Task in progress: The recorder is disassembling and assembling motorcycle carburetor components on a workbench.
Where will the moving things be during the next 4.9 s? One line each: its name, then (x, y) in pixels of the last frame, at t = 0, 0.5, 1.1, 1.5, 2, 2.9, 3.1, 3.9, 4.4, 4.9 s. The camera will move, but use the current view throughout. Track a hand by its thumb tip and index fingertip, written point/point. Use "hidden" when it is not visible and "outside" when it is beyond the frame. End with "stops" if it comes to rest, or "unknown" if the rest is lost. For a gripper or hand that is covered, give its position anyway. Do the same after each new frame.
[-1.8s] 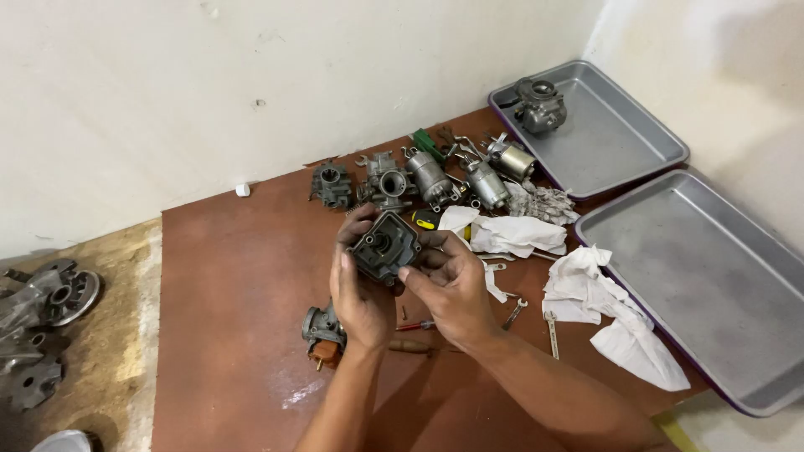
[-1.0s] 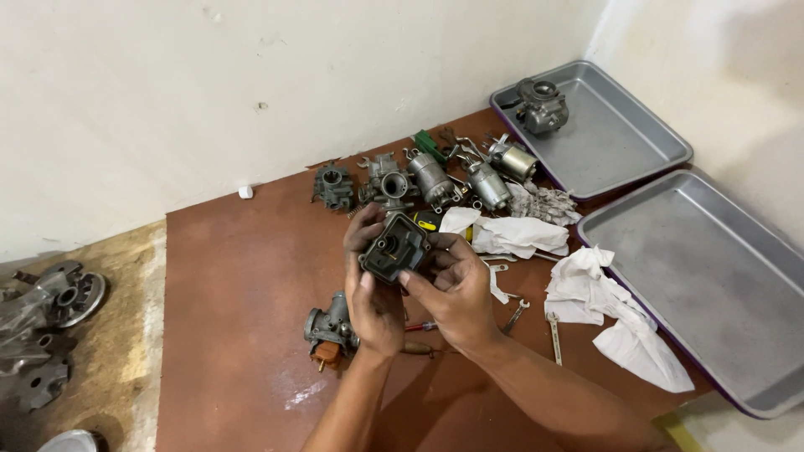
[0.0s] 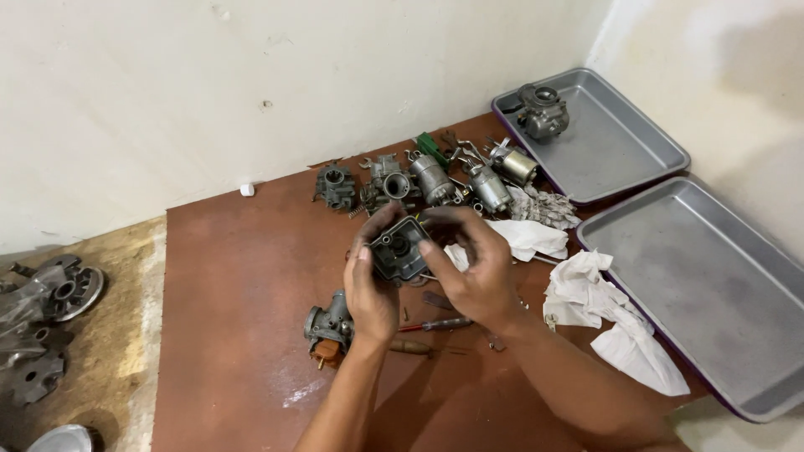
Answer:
gray metal carburetor float bowl: (401, 250) (401, 251) (417, 258) (417, 262) (419, 258) (421, 259) (418, 258) (420, 236) (419, 251) (421, 255)
left hand: (363, 246)/(390, 210) (366, 239)/(391, 210) (350, 248)/(402, 205) (368, 257)/(408, 209) (346, 255)/(401, 205) (362, 254)/(415, 207) (339, 249)/(405, 202) (413, 250)/(389, 198) (410, 240)/(414, 220) (406, 240)/(413, 226)
right hand: (424, 244)/(428, 217) (422, 242)/(419, 224) (409, 244)/(413, 227) (407, 248)/(415, 230) (407, 246)/(412, 218) (411, 249)/(420, 231) (416, 241)/(414, 228) (434, 225)/(437, 224) (428, 231)/(424, 221) (423, 233)/(421, 226)

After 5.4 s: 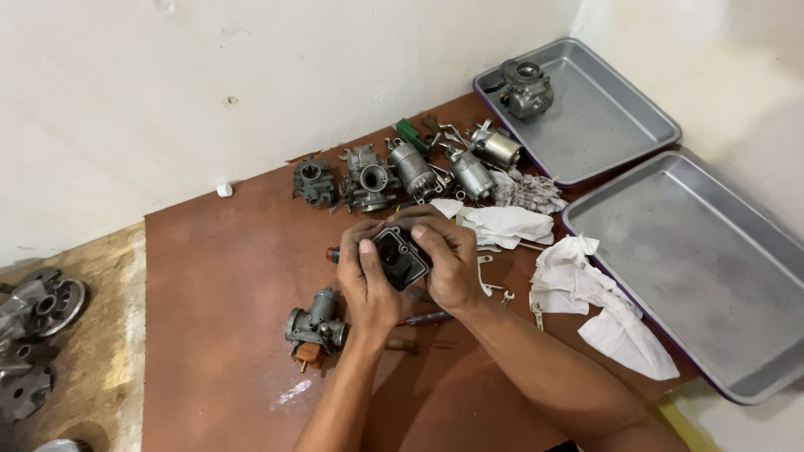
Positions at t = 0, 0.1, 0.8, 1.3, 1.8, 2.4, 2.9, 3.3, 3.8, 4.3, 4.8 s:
gray metal carburetor float bowl: (398, 257) (397, 259) (398, 265) (377, 249) (412, 319) (406, 259) (418, 282) (430, 297) (395, 211) (412, 201) (408, 205)
carburetor body with orange floats: (315, 328) (315, 328) (315, 328) (315, 328) (315, 328) (316, 318) (320, 317) (281, 245) (328, 197) (340, 187) (347, 189)
left hand: (367, 239)/(379, 226) (370, 241)/(382, 230) (372, 256)/(386, 233) (316, 255)/(361, 220) (183, 275)/(238, 217) (344, 334)/(316, 284) (327, 335)/(320, 289) (253, 236)/(284, 224) (307, 189)/(326, 178) (307, 182)/(343, 169) (316, 187)/(346, 172)
right hand: (419, 231)/(396, 229) (406, 233)/(395, 230) (398, 237)/(395, 233) (400, 298)/(383, 218) (435, 355)/(423, 271) (415, 293)/(413, 223) (444, 296)/(428, 245) (501, 286)/(437, 252) (402, 250)/(403, 178) (406, 239)/(416, 171) (394, 234)/(419, 171)

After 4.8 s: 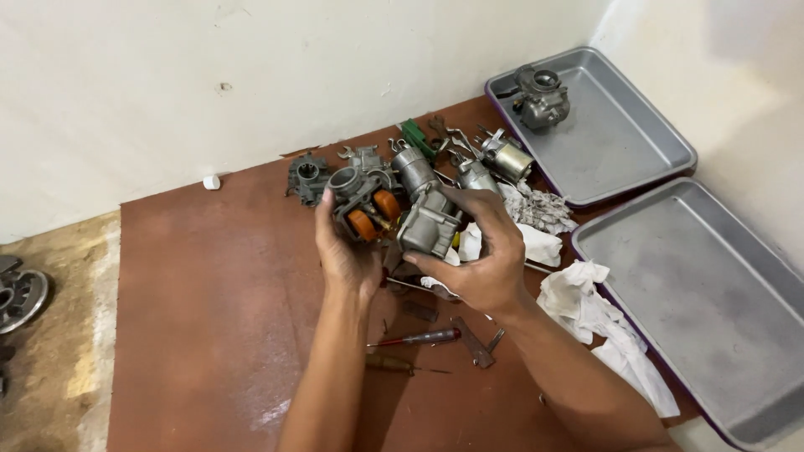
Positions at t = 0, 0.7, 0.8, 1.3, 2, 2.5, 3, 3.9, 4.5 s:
gray metal carburetor float bowl: (428, 225) (444, 222) (444, 221) (443, 230) (430, 235) (439, 230) (478, 218) (442, 233) (457, 233)
left hand: (324, 194)/(356, 177) (324, 198)/(348, 181) (323, 199)/(346, 181) (316, 205)/(347, 184) (333, 211)/(365, 192) (333, 221)/(359, 192) (310, 225)/(337, 190) (335, 234)/(329, 194) (334, 246)/(317, 201)
right hand: (410, 255)/(444, 189) (477, 249)/(457, 182) (466, 258)/(456, 188) (426, 261)/(450, 194) (409, 265)/(455, 206) (418, 259)/(464, 206) (525, 228)/(474, 180) (421, 269)/(464, 203) (447, 263)/(460, 201)

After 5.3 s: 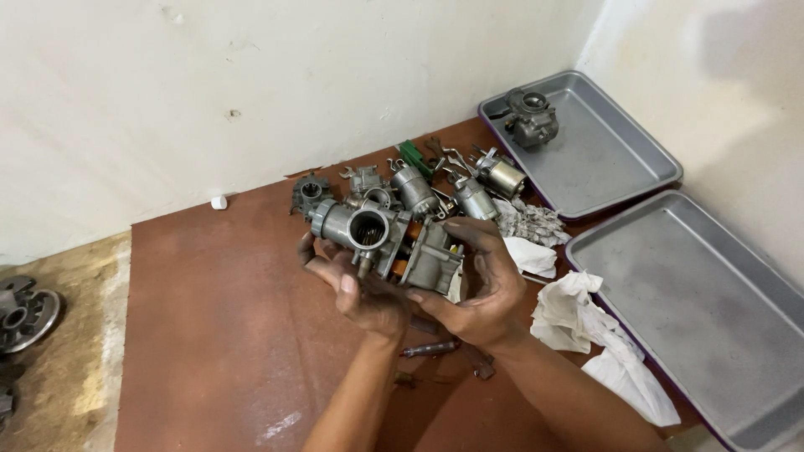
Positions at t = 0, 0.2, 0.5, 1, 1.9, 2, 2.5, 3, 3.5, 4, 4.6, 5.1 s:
gray metal carburetor float bowl: (432, 259) (430, 257) (429, 259) (433, 261) (428, 248) (424, 246) (403, 253) (400, 281) (407, 272) (359, 258) (356, 295) (357, 303)
carburetor body with orange floats: (363, 232) (370, 236) (371, 234) (372, 236) (380, 223) (377, 222) (358, 226) (374, 232) (385, 228) (380, 246) (381, 311) (377, 322)
left hand: (352, 271)/(313, 232) (360, 277)/(312, 230) (367, 271)/(314, 228) (372, 274)/(314, 231) (429, 266)/(362, 204) (428, 262)/(361, 205) (393, 260)/(342, 209) (379, 282)/(368, 210) (405, 292)/(377, 209) (322, 242)/(388, 234) (305, 294)/(380, 271) (313, 308)/(386, 291)
right hand: (417, 293)/(453, 225) (416, 294)/(451, 226) (413, 294)/(451, 227) (414, 294)/(454, 227) (414, 270)/(449, 215) (411, 274)/(448, 215) (418, 299)/(425, 225) (406, 313)/(406, 223) (419, 305)/(417, 230) (420, 258)/(401, 228) (377, 342)/(371, 260) (376, 349)/(361, 268)

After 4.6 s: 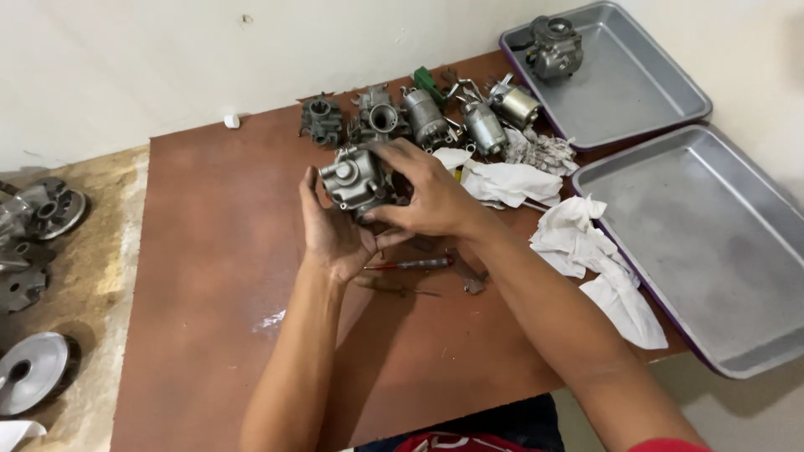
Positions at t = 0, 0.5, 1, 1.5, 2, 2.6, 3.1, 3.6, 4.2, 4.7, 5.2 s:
gray metal carburetor float bowl: (352, 178) (352, 186) (332, 192) (330, 197) (328, 213) (332, 223) (358, 267) (369, 273) (374, 262) (389, 249) (385, 253)
carburetor body with orange floats: (374, 197) (370, 206) (364, 208) (368, 200) (339, 173) (334, 185) (342, 213) (346, 217) (348, 210) (365, 196) (366, 201)
left hand: (305, 171)/(378, 165) (311, 182)/(382, 187) (289, 188)/(373, 194) (291, 190)/(366, 205) (326, 239)/(348, 188) (328, 251)/(352, 207) (375, 299)/(339, 190) (382, 305)/(340, 195) (388, 288)/(340, 182) (420, 274)/(326, 185) (413, 279)/(369, 188)
right hand: (369, 223)/(367, 143) (367, 229)/(357, 149) (374, 224)/(359, 143) (352, 241)/(352, 164) (353, 239)/(349, 152) (360, 244)/(340, 171) (385, 243)/(347, 190) (395, 261)/(351, 196) (372, 286)/(351, 181) (412, 254)/(387, 151) (402, 269)/(376, 169)

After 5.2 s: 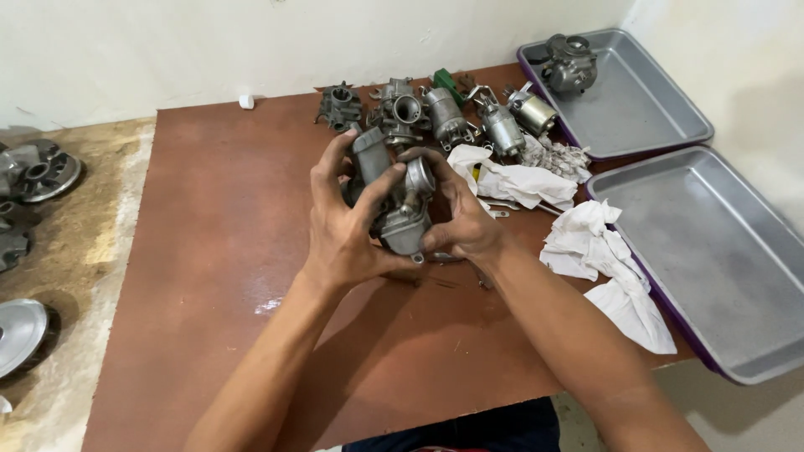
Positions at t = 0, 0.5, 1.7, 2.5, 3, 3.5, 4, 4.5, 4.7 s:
gray metal carburetor float bowl: (406, 234) (325, 167) (330, 173) (373, 200) stops
carburetor body with orange floats: (392, 181) (338, 138) (354, 165) (395, 193) (399, 195) (399, 192) stops
small metal screw: hidden hidden (395, 174) (400, 175) (398, 184) stops
left hand: (427, 265)/(398, 167) (323, 169)/(328, 154) (291, 150)/(345, 159) (350, 165)/(382, 185) (366, 173)/(388, 197) stops
right hand: (425, 246)/(404, 151) (403, 165)/(391, 141) (400, 181)/(397, 176) (408, 177)/(405, 168) (411, 192)/(404, 180) (412, 200)/(409, 184) (415, 206)/(405, 191) (409, 196)/(406, 187) (409, 195)/(406, 188)

